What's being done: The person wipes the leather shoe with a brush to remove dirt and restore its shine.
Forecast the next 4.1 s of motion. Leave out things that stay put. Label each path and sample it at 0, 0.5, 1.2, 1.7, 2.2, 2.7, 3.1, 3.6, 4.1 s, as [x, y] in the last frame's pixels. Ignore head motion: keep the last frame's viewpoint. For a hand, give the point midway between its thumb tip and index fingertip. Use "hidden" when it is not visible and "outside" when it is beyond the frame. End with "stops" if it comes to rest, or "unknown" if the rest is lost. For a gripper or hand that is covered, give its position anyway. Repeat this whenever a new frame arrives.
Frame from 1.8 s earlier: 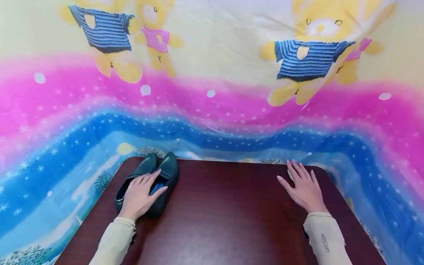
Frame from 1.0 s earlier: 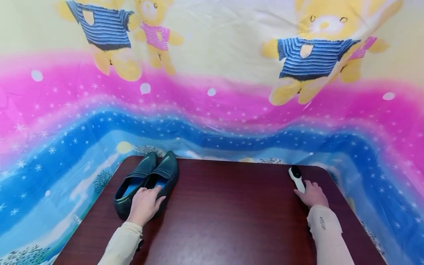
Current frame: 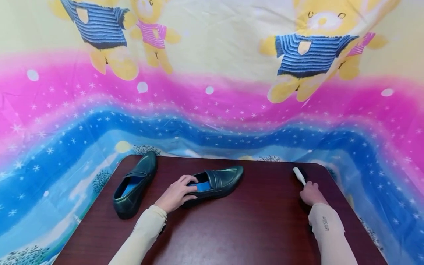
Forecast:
dark green leather loafer: [212, 184] [215, 184] [236, 186] [233, 189] [235, 183] [233, 180] stops
white shoe brush with orange spot: [301, 178] [293, 172] [274, 169] [262, 169] [229, 175] [207, 181] [224, 179] [233, 178] [212, 185]
left hand: [199, 197] [196, 185] [217, 186] [215, 182] [212, 178] stops
right hand: [309, 189] [298, 180] [278, 177] [263, 176] [233, 182] [212, 188] [230, 186] [237, 187] [218, 193]

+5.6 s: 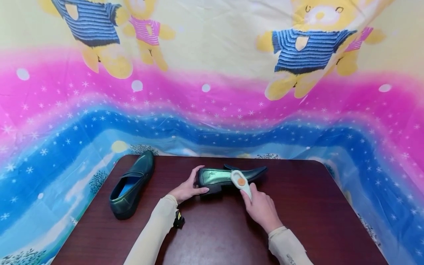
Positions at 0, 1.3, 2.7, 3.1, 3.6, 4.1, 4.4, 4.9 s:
white shoe brush with orange spot: [243, 184] [262, 175] [269, 173] [246, 176] [259, 171] [259, 173] [259, 179] [274, 173]
right hand: [248, 194] [265, 184] [272, 181] [251, 182] [263, 176] [264, 178] [264, 184] [278, 177]

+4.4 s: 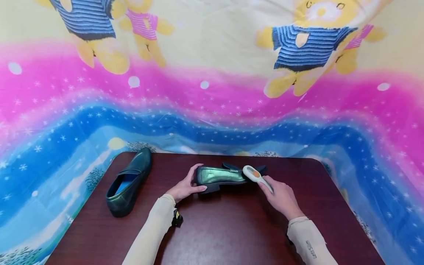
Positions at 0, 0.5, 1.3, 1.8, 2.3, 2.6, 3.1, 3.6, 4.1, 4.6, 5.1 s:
dark green leather loafer: [228, 177] [228, 176] [228, 178] [229, 179] [228, 178] [228, 178] [230, 179] [231, 183] stops
white shoe brush with orange spot: [257, 177] [272, 172] [258, 171] [270, 168] [258, 177] [273, 172] [277, 169] [262, 172] [256, 181] [258, 185] [275, 178]
left hand: [206, 176] [206, 177] [206, 178] [207, 179] [206, 177] [207, 177] [207, 180] [210, 182] [216, 182] stops
right hand: [262, 183] [276, 176] [264, 173] [274, 172] [264, 181] [278, 176] [281, 174] [268, 178] [261, 189] [262, 194] [279, 185]

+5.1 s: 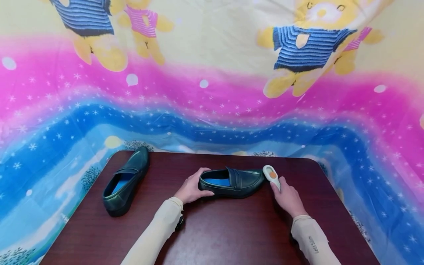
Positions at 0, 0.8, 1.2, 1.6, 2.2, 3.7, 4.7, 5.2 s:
dark green leather loafer: [232, 183] [232, 183] [232, 183] [232, 183] [232, 183] [232, 183] [234, 173] [234, 175]
white shoe brush with orange spot: [273, 177] [255, 179] [268, 175] [263, 172] [251, 172] [257, 169] [256, 160] [246, 161]
right hand: [277, 184] [259, 185] [272, 180] [267, 178] [255, 178] [260, 172] [261, 167] [250, 168]

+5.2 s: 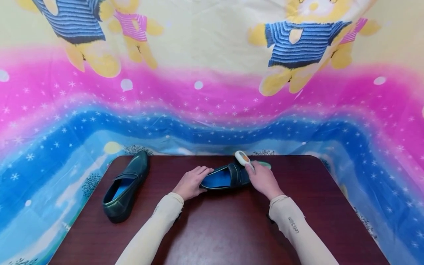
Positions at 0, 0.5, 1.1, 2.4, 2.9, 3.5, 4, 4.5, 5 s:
dark green leather loafer: [234, 176] [235, 178] [234, 178] [233, 180] [234, 186] [235, 187] [235, 196] stops
white shoe brush with orange spot: [245, 161] [246, 163] [266, 162] [264, 164] [234, 173] [259, 175] [261, 177] [257, 178] [254, 181]
left hand: [214, 182] [215, 183] [214, 183] [216, 183] [214, 189] [216, 194] [207, 190] [213, 194] [214, 193]
right hand: [250, 168] [252, 168] [270, 169] [269, 172] [242, 180] [266, 182] [268, 183] [263, 186] [261, 189]

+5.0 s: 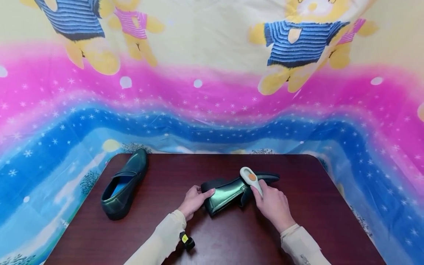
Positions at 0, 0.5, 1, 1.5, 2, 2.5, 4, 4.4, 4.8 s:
dark green leather loafer: [235, 191] [238, 189] [237, 187] [239, 184] [239, 187] [238, 186] [240, 182] stops
white shoe brush with orange spot: [252, 180] [286, 178] [274, 175] [222, 185] [249, 180] [240, 181] [222, 194] [247, 184] [229, 182]
left hand: [212, 191] [211, 189] [212, 181] [211, 177] stops
right hand: [259, 188] [291, 188] [277, 183] [228, 192] [255, 186] [246, 188] [231, 202] [254, 194] [236, 189]

